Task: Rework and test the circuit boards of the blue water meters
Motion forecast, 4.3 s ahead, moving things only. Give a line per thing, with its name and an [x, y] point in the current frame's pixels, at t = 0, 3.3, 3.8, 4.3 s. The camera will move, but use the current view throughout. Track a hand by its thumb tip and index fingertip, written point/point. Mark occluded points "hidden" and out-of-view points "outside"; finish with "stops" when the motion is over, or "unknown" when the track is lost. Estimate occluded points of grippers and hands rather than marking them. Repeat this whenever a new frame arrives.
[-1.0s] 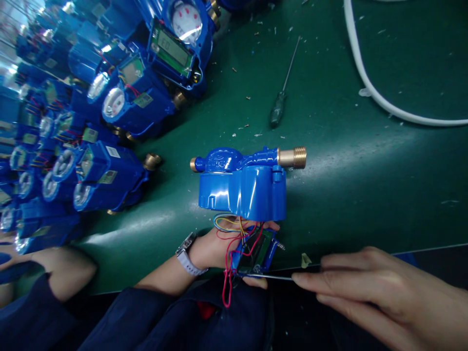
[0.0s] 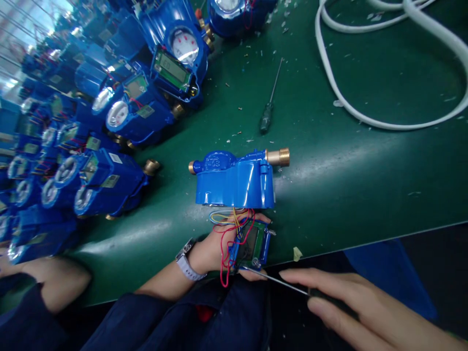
thin screwdriver with dark handle: [301, 292] hidden hidden [279, 292]
left hand: [264, 278]/[267, 225] [254, 271]/[272, 235] [257, 288]/[271, 234] [204, 265]/[265, 227]

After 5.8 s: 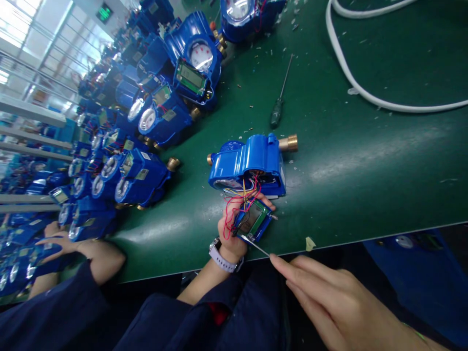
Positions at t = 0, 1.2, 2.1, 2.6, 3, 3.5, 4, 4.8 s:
thin screwdriver with dark handle: [276, 259] [271, 254] [269, 251] hidden hidden hidden [296, 239] [279, 252]
left hand: [231, 209]/[261, 198] [227, 204]/[258, 199] [228, 202]/[259, 197] [236, 217]/[247, 200] [230, 205]/[260, 200] [230, 214]/[241, 201] [229, 207]/[249, 201] [229, 202]/[262, 190]
right hand: [307, 277]/[271, 259] [291, 272]/[261, 252] [284, 269]/[257, 249] [275, 257]/[242, 231] [265, 257]/[239, 233] [266, 257]/[240, 235] [297, 238]/[274, 219] [312, 263]/[278, 252]

